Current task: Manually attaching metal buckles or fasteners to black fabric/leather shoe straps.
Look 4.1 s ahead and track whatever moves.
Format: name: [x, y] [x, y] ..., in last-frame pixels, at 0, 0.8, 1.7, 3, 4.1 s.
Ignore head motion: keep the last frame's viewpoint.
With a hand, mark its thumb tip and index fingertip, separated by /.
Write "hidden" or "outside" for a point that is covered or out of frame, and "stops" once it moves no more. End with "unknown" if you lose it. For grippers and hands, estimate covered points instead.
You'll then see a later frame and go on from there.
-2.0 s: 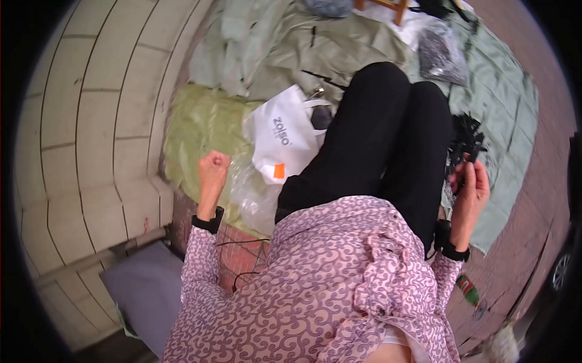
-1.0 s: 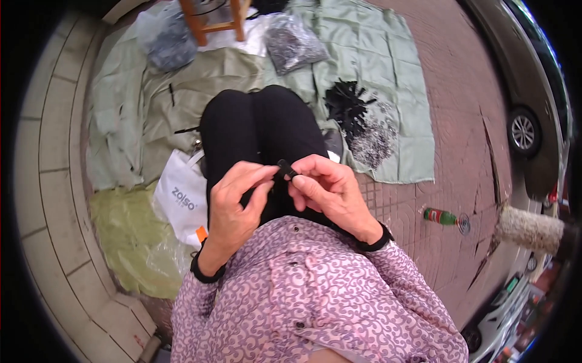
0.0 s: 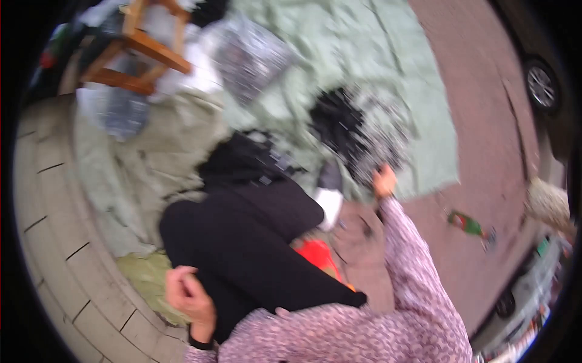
black shoe strap: hidden hidden [254, 305] [257, 287] [266, 334]
small metal buckle: hidden hidden hidden [242, 303] [217, 335]
left hand: [184, 273]/[192, 270] [207, 253]/[210, 254] [250, 308]/[247, 297] [242, 306]/[240, 297] [216, 340]/[210, 326]
right hand: [374, 171]/[380, 168] [395, 160]/[396, 167] [257, 313]/[264, 313] [248, 292]/[253, 295] [263, 332]/[252, 322]

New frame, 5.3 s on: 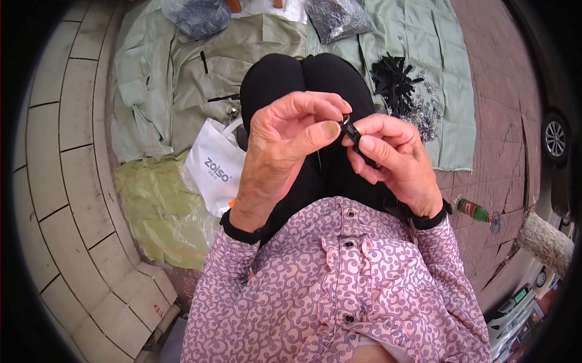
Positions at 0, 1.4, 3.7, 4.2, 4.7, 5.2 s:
black shoe strap: [358, 143] [318, 152] [336, 204] [336, 204] [345, 222] [350, 140]
small metal buckle: [346, 123] [310, 148] hidden hidden hidden [357, 145]
left hand: [333, 128]/[334, 115] [315, 151]/[321, 140] [308, 204]/[302, 209] [312, 202]/[306, 208] [322, 218]/[313, 233] [341, 175]/[341, 141]
right hand: [363, 138]/[348, 141] [324, 159]/[317, 147] unknown

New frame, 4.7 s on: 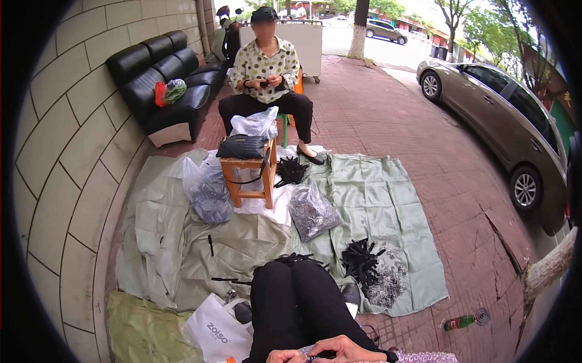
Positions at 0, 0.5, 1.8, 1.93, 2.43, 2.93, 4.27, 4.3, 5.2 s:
black shoe strap: [322, 357] [316, 310] [314, 309] [316, 308] [320, 309] [332, 316] [338, 333] stops
small metal buckle: hidden [320, 312] [320, 312] [322, 313] [326, 315] [334, 314] [335, 320] [335, 320] [331, 322]
left hand: [305, 356]/outside [313, 328]/[311, 311] [312, 311]/[315, 306] [314, 308]/[315, 305] [318, 306]/[319, 310] [324, 299]/[326, 306] [326, 311]/[320, 317] [326, 312]/[319, 317] [326, 323]/[319, 326]
right hand: [313, 360]/[313, 355] [322, 320]/[321, 309] [323, 320]/[326, 307] [322, 320]/[327, 310] [326, 321]/[330, 313] [334, 318]/[337, 310] [335, 325]/[338, 317] [335, 325]/[337, 317] [332, 326]/[333, 321]

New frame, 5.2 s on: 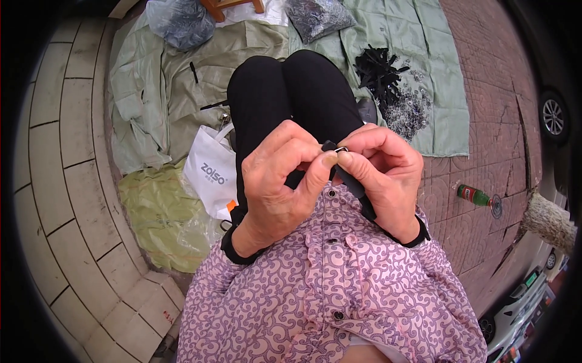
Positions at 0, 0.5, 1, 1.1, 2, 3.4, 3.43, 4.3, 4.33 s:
black shoe strap: [349, 179] [332, 182] [337, 194] [337, 193] [316, 170] [308, 149] [307, 148] [304, 152] [304, 153]
small metal buckle: [340, 151] [327, 151] [324, 167] [324, 166] hidden hidden hidden hidden hidden
left hand: [331, 152]/[318, 156] [320, 153]/[306, 155] [322, 173]/[306, 173] [322, 171]/[306, 172] [301, 150]/[293, 143] [316, 160]/[312, 144] [315, 160]/[312, 144] [300, 152]/[301, 138] [301, 151]/[301, 137]
right hand: [342, 157]/[344, 149] [332, 161]/[332, 148] [331, 173]/[329, 162] [332, 172]/[329, 159] [316, 148]/[307, 139] [319, 149]/[316, 144] [317, 149]/[315, 145] [313, 149]/[306, 153] [312, 148]/[306, 152]

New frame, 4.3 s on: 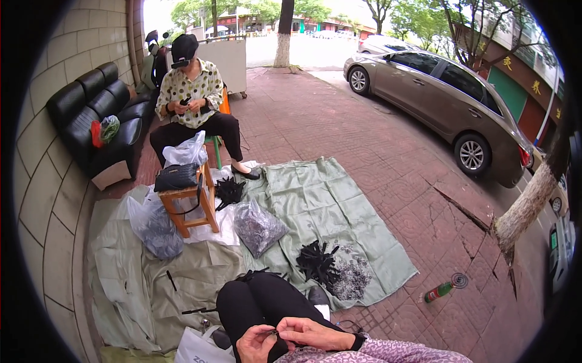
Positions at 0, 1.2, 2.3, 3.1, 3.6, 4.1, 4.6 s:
black shoe strap: [277, 337] [288, 358] outside outside outside [284, 322] [273, 315]
small metal buckle: hidden [292, 357] outside outside outside [283, 319] [279, 322]
left hand: [275, 336]/[273, 329] [296, 358]/[290, 338] outside outside/[300, 359] outside [285, 336]/[284, 326] [285, 325]/[285, 324]
right hand: [282, 333]/[279, 336] [302, 355]/[299, 354] outside [306, 360]/outside outside [292, 332]/[286, 331] [297, 324]/[293, 320]

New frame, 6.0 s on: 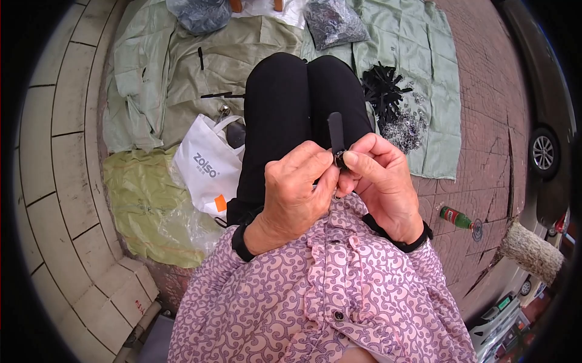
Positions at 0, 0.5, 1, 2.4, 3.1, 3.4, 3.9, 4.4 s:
black shoe strap: [338, 145] [326, 150] [333, 161] [368, 163] hidden hidden hidden hidden
small metal buckle: [341, 160] [334, 154] [343, 171] [367, 164] hidden hidden hidden hidden
left hand: [332, 162]/[332, 159] [334, 164]/[333, 160] [337, 174]/[334, 175] [336, 176]/[335, 191] [254, 114]/[258, 121] [248, 112]/[254, 125] [242, 112]/[248, 127] [231, 105]/[232, 120]
right hand: [349, 156]/[353, 158] [342, 151]/[337, 145] [341, 153]/[338, 153] [353, 178]/[356, 168] [382, 103]/[384, 101] [339, 108]/[338, 104] [326, 99]/[327, 96] [357, 117]/[360, 118]

